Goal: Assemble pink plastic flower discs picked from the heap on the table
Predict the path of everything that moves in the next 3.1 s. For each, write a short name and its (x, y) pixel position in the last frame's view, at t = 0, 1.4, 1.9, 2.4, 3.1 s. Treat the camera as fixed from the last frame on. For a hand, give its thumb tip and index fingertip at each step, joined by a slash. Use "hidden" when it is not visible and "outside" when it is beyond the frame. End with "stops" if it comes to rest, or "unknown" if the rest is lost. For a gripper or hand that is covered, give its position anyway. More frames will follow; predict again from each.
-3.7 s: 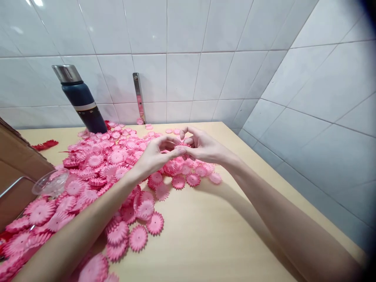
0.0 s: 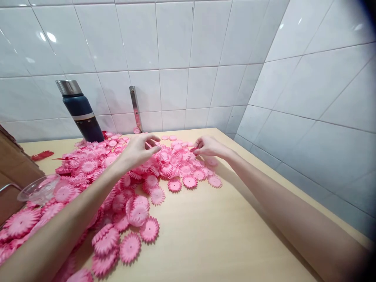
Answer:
pink serrated flower disc: hidden (165, 147) (157, 161) (154, 157) (150, 162)
left hand: (164, 147)/(162, 143) (168, 148)/(168, 148) (150, 169)/(154, 168) (158, 157)/(156, 157) (148, 167)/(152, 168)
right hand: (192, 154)/(196, 152) (180, 147)/(179, 141) (200, 161)/(204, 159) (193, 172)/(191, 164) (168, 142)/(170, 139)

